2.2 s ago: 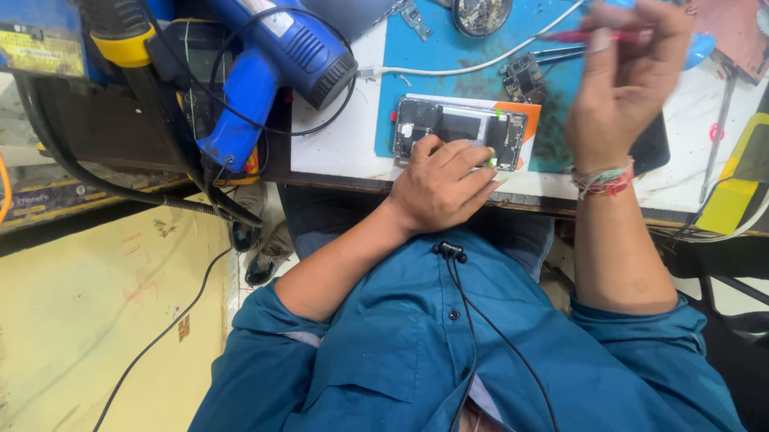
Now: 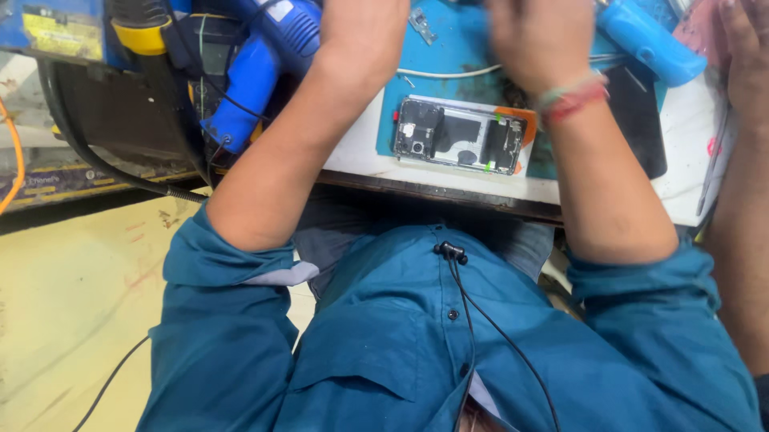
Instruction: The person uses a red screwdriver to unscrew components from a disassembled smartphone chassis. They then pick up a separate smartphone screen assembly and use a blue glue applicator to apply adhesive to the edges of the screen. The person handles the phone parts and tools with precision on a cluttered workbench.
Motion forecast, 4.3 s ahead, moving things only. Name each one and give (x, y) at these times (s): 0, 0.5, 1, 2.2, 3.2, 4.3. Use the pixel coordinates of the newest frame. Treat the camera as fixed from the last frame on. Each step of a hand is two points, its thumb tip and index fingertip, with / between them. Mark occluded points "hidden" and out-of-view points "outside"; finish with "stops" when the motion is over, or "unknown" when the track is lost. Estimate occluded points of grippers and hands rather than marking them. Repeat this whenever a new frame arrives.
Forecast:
red precision screwdriver: hidden hidden hidden (512, 134) (545, 150) (562, 78)
small circuit board: (514, 91) (514, 91) (514, 91) (514, 91) (514, 91) (529, 79)
white USB cable: (469, 73) (469, 73) (469, 73) (469, 73) (469, 73) (501, 60)

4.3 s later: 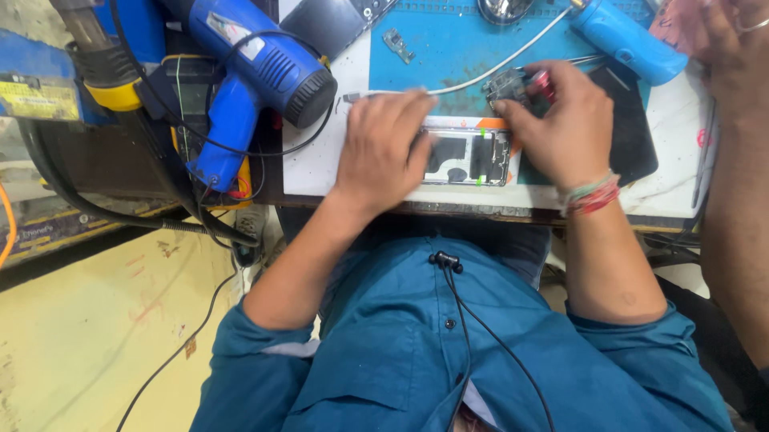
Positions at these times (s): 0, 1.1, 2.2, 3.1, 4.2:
red precision screwdriver: (541, 84) (574, 81) (555, 137) (553, 146) (554, 155)
small circuit board: (507, 88) (556, 50) stops
white USB cable: (469, 83) (445, 63) stops
left hand: (433, 139)/(432, 99) (475, 177)/(479, 156) (483, 150)/(481, 143) (483, 157)/(479, 147) (485, 162)/(482, 149)
right hand: (503, 104)/(532, 76) (581, 78)/(621, 61) (573, 138)/(616, 127) (560, 149)/(599, 139) (561, 156)/(603, 144)

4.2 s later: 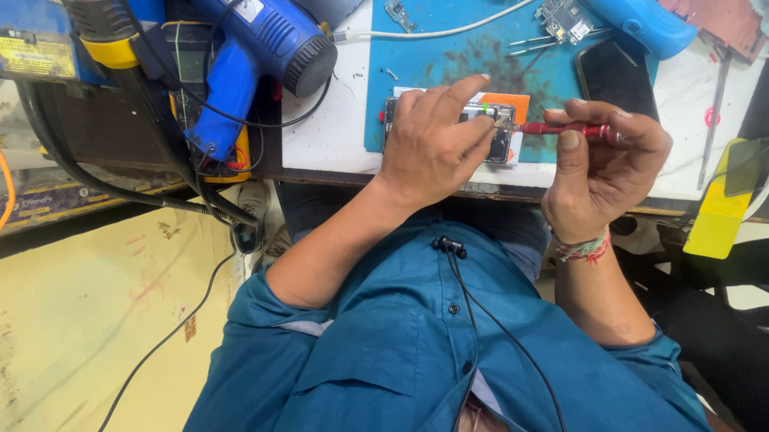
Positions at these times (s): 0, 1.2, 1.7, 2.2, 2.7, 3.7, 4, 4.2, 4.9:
red precision screwdriver: (561, 130) (550, 137) (533, 142) (551, 152) (531, 156) (510, 161) stops
left hand: (488, 138)/(486, 125) (487, 141)/(484, 128) (488, 146)/(484, 133) (482, 166)/(480, 136) stops
right hand: (568, 131)/(612, 117) (549, 141)/(589, 126) (530, 146)/(567, 126) (563, 156)/(586, 126) (544, 159)/(561, 133) (516, 173)/(543, 169) (516, 168)/(543, 168) stops

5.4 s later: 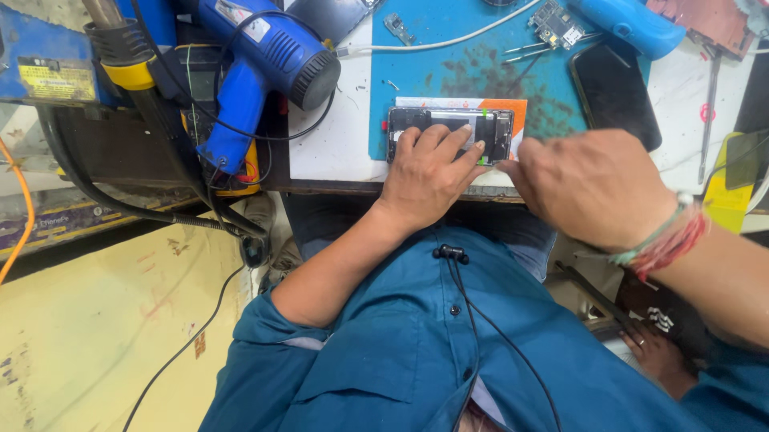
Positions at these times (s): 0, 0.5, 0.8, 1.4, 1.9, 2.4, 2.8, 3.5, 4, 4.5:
red precision screwdriver: (502, 164) (508, 119) (434, 75) (519, 119) (539, 130) (540, 131) (534, 141) (540, 157) (524, 164) (520, 161)
left hand: (482, 170)/(479, 143) (481, 172)/(480, 142) (455, 181)/(451, 161) (455, 142)/(445, 125) (460, 140)/(460, 131) (465, 140)/(465, 132) (488, 149)/(484, 137) (484, 170)/(487, 144) stops
right hand: (514, 171)/(542, 172) (487, 127)/(495, 113) (428, 80)/(431, 50) (516, 129)/(549, 106) (539, 138)/(578, 118) (535, 138)/(570, 114) (536, 147)/(572, 103) (544, 161)/(560, 139) (536, 175)/(570, 171) (531, 171)/(567, 171)

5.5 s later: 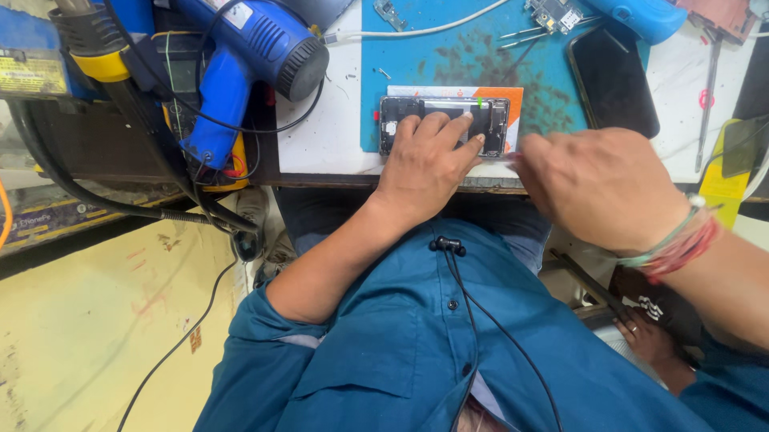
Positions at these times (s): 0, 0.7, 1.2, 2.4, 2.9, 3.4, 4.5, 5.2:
red precision screwdriver: (509, 157) (553, 70) hidden (553, 118) (553, 121) (563, 114) (539, 118) (520, 125)
left hand: (476, 163)/(479, 136) (475, 166)/(479, 139) (464, 159)/(465, 130) (471, 129)/(470, 119) (481, 133)/(480, 121) (483, 127)/(485, 113) (484, 167)/(483, 132) (482, 164)/(482, 129)
right hand: (520, 171)/(557, 173) (524, 71)/(536, 60) outside (550, 111)/(601, 71) (554, 119)/(597, 88) (562, 114)/(609, 86) (540, 118)/(553, 89) (520, 130)/(564, 128)

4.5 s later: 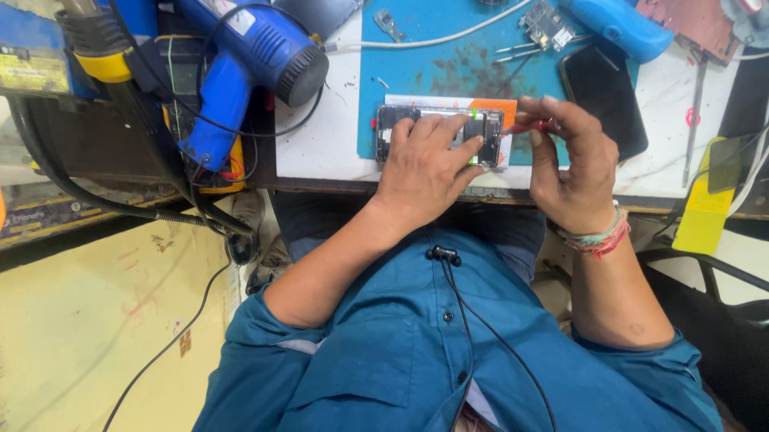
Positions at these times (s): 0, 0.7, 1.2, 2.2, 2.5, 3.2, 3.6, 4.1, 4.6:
red precision screwdriver: (531, 126) (512, 132) (509, 131) (506, 132) (511, 126) (480, 47) stops
opened smartphone chassis with green band: (439, 136) (437, 134) (438, 133) (439, 133) (437, 133) (437, 138) (437, 130) (501, 100) (553, 124)
left hand: (479, 173)/(478, 139) (477, 170)/(477, 136) (477, 169)/(478, 137) (479, 170)/(478, 136) (479, 170)/(478, 133) (484, 174)/(485, 113) (410, 191)/(405, 170) (415, 201)/(415, 183) (416, 202)/(417, 185)
right hand: (534, 126)/(546, 98) (514, 137)/(557, 136) (517, 135)/(554, 128) (514, 126)/(554, 132) (526, 116)/(556, 123) (504, 102)/(511, 85) (441, 167)/(450, 100) (501, 152)/(540, 102) (609, 157)/(505, 132)

